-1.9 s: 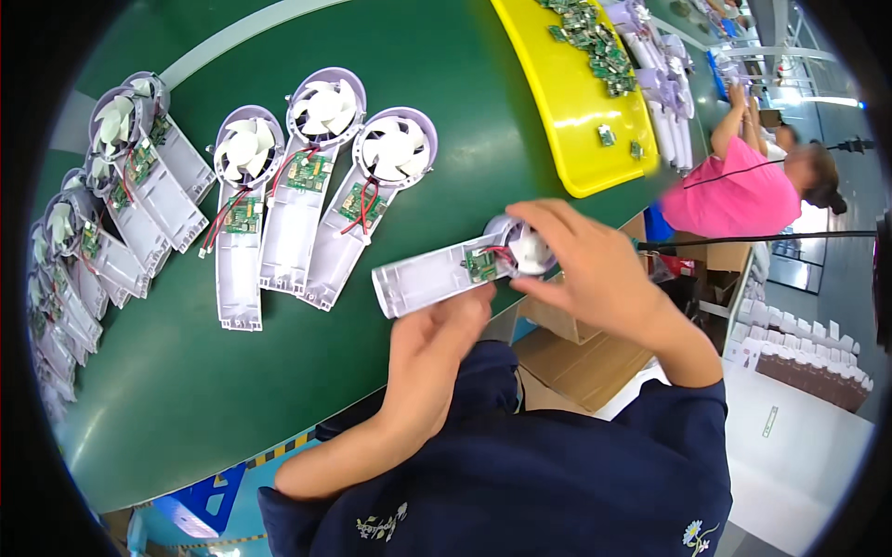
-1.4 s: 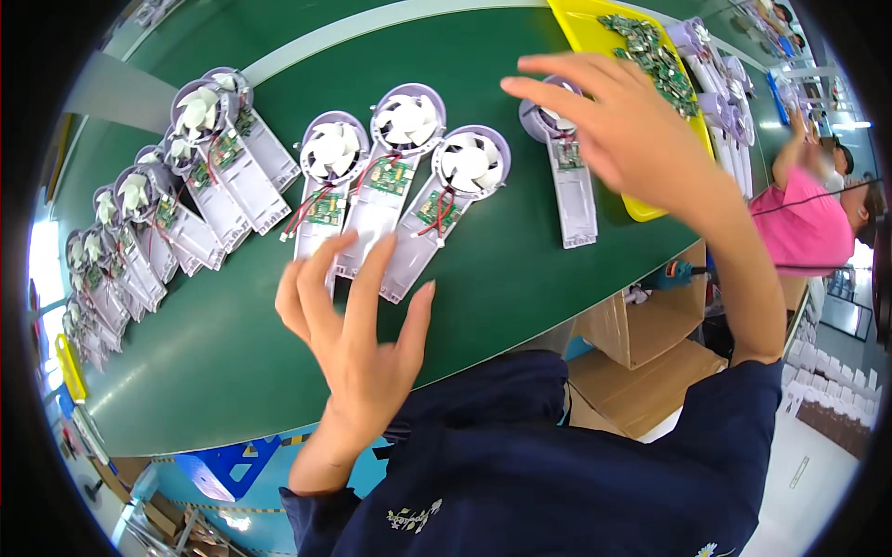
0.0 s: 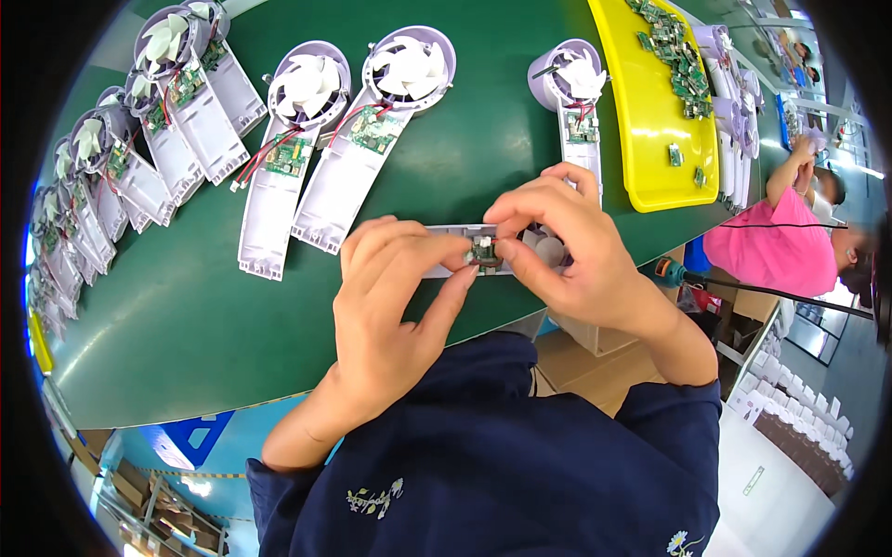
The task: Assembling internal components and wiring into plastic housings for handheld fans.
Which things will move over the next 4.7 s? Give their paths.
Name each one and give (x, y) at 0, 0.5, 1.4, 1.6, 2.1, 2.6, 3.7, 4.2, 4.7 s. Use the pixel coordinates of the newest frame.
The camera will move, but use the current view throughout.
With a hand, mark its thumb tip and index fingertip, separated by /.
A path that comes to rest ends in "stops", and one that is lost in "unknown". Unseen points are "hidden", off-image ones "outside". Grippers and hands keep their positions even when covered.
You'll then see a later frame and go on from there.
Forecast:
lilac handheld fan housing with circuit board: (481, 251) (483, 249) (486, 244) (497, 229) (508, 232) stops
left hand: (460, 272)/(466, 254) (461, 266)/(464, 254) (492, 285)/(432, 220) (507, 261)/(449, 209) (514, 255)/(471, 211) stops
right hand: (495, 260)/(495, 244) (490, 272)/(488, 257) (519, 247)/(515, 235) (535, 240)/(531, 226) (554, 223)/(546, 214) (554, 220)/(548, 213) (547, 214)/(544, 209) (542, 230)/(541, 208) (534, 225)/(531, 212)

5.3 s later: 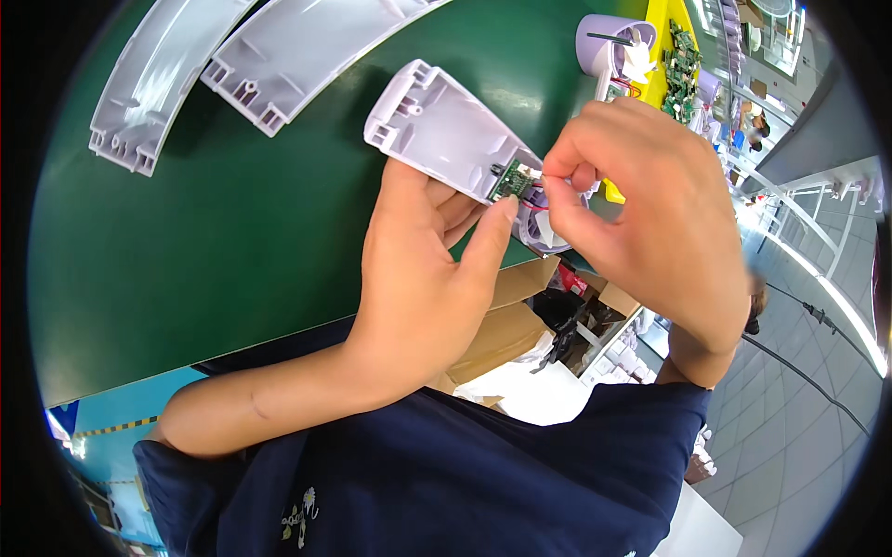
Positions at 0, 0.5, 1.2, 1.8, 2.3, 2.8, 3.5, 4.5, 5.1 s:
lilac handheld fan housing with circuit board: (499, 173) (496, 172) (501, 191) (492, 183) (481, 184) (471, 193) (580, 55) (609, 49) (609, 49)
lilac handheld fan housing with circuit board: (314, 42) (314, 42) (314, 42) (314, 42) (314, 42) (314, 42) (314, 42) (425, 160) (448, 165)
left hand: (508, 207)/(470, 137) (507, 210)/(473, 137) (500, 229)/(490, 169) (502, 192)/(485, 160) (485, 183)/(465, 149) (445, 191)/(419, 148) (324, 77)/outside (374, 232)/(415, 184) (389, 227)/(438, 182)
right hand: (570, 179)/(579, 173) (556, 175)/(570, 172) (543, 187)/(548, 152) (507, 196)/(509, 164) (490, 192)/(494, 166) (476, 256)/(513, 156) (591, 56)/(556, 8) (456, 179)/(469, 173) (484, 178)/(494, 158)

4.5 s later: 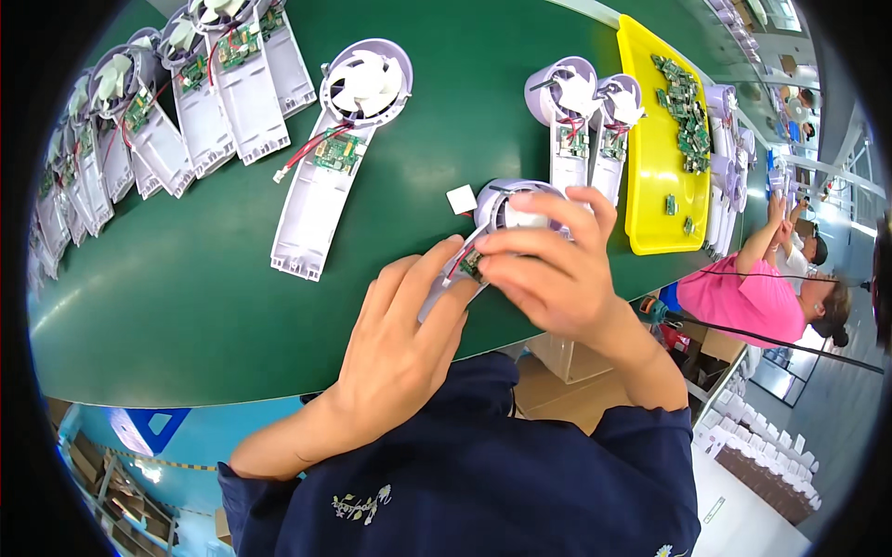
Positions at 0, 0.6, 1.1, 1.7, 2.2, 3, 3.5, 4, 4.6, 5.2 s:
lilac handheld fan housing with circuit board: (474, 259) (487, 260) (481, 254) (486, 244) (481, 247) stops
left hand: (444, 311)/(462, 278) (452, 307)/(474, 275) (451, 300)/(465, 228) (464, 256)/(467, 210) (478, 251)/(490, 232) (453, 234)/(451, 213) (454, 229)/(455, 208) (458, 228)/(461, 209) (460, 228)/(464, 206) (456, 233)/(453, 210)
right hand: (493, 269)/(497, 265) (512, 265)/(508, 252) (514, 245)/(511, 237) (519, 236)/(520, 226) (513, 250)/(517, 238) (537, 231)/(529, 225) (535, 228)/(526, 225) (534, 226)/(529, 223) (537, 225)/(529, 219) (524, 226)/(527, 217)

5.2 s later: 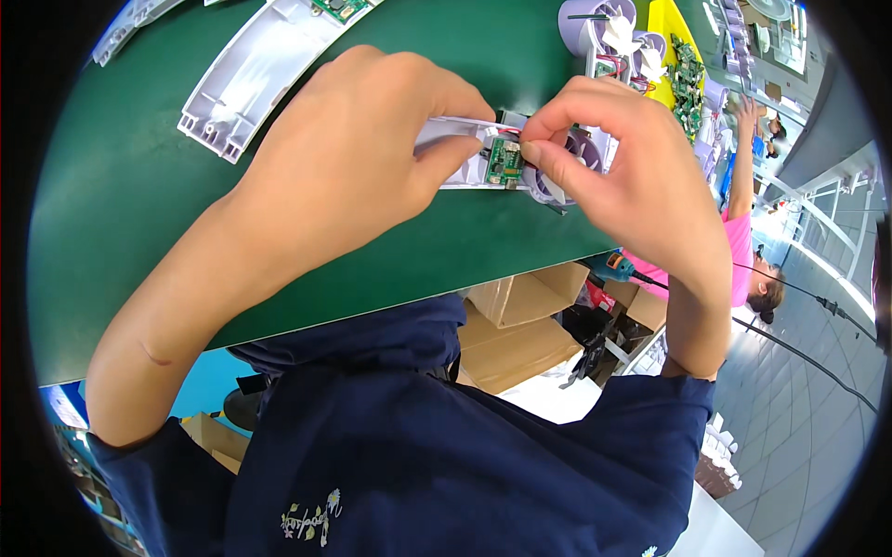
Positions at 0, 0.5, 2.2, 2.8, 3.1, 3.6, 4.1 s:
lilac handheld fan housing with circuit board: (499, 159) (495, 158) (501, 159) (504, 138) (513, 145) (488, 185) (494, 189)
left hand: (458, 136)/(455, 110) (457, 137)/(456, 115) (458, 150)/(481, 124) (450, 154)/(492, 27) (485, 167)/outside (500, 191)/(464, 78) (498, 198)/(466, 82)
right hand: (540, 146)/(546, 137) (540, 144)/(541, 123) (505, 157)/(514, 146) (546, 152)/(547, 137) (555, 156)/(552, 144) (532, 187)/(529, 175) (542, 202)/(547, 193)

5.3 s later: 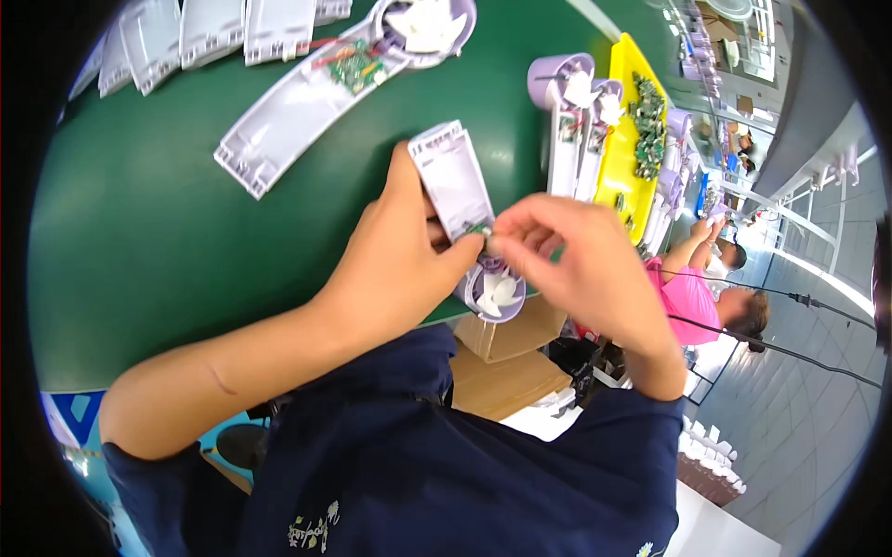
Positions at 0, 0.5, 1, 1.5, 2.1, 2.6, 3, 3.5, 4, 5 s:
lilac handheld fan housing with circuit board: (470, 230) (457, 226) (443, 208) (488, 132) (532, 109) stops
lilac handheld fan housing with circuit board: (341, 77) (341, 77) (341, 77) (341, 77) (383, 197) (410, 225) (438, 234) (469, 245) (471, 241) (475, 231)
left hand: (478, 234)/(441, 169) (477, 231)/(451, 181) (423, 315)/(408, 260) (313, 128)/(322, 27) (352, 240)/(384, 135) (384, 265)/(374, 217) (411, 276)/(383, 271) (439, 298)/(420, 285) (434, 306)/(421, 292) (426, 322)/(424, 294)
right hand: (505, 249)/(507, 226) (455, 318)/(513, 235) (509, 222)/(506, 174) (493, 110)/(470, 57) (409, 191)/(408, 183) (446, 221)/(447, 206) (455, 253)/(463, 248) (474, 270)/(487, 272) (472, 265)/(487, 269) (480, 263)/(487, 263)

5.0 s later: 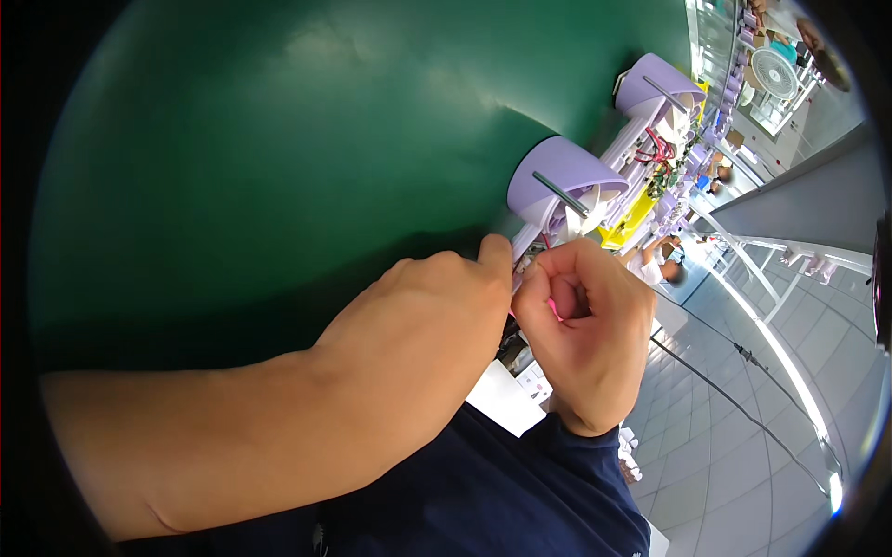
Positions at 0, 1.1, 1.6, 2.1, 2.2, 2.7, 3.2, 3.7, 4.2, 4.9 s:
lilac handheld fan housing with circuit board: (537, 240) (533, 246) (524, 262) (539, 242) (539, 239) (560, 238) (564, 247) (560, 253) (563, 204) (552, 214)
left hand: (459, 323)/(467, 296) (465, 314)/(463, 292) (461, 292)/(444, 271) (467, 258)/(485, 192) (468, 257)/(483, 200) (527, 216)/(531, 206) (523, 219)/(530, 213) (516, 210)/(558, 205) (409, 197)/(544, 117) (557, 240)/(533, 55)
right hand: (534, 276)/(549, 284) (530, 274)/(540, 271) (507, 286)/(515, 273) (548, 217)/(570, 215) (551, 212)/(575, 208) (537, 212)/(570, 205) (518, 221)/(560, 223) (536, 231)/(564, 224) (552, 222)/(571, 219) (524, 259)/(533, 234)

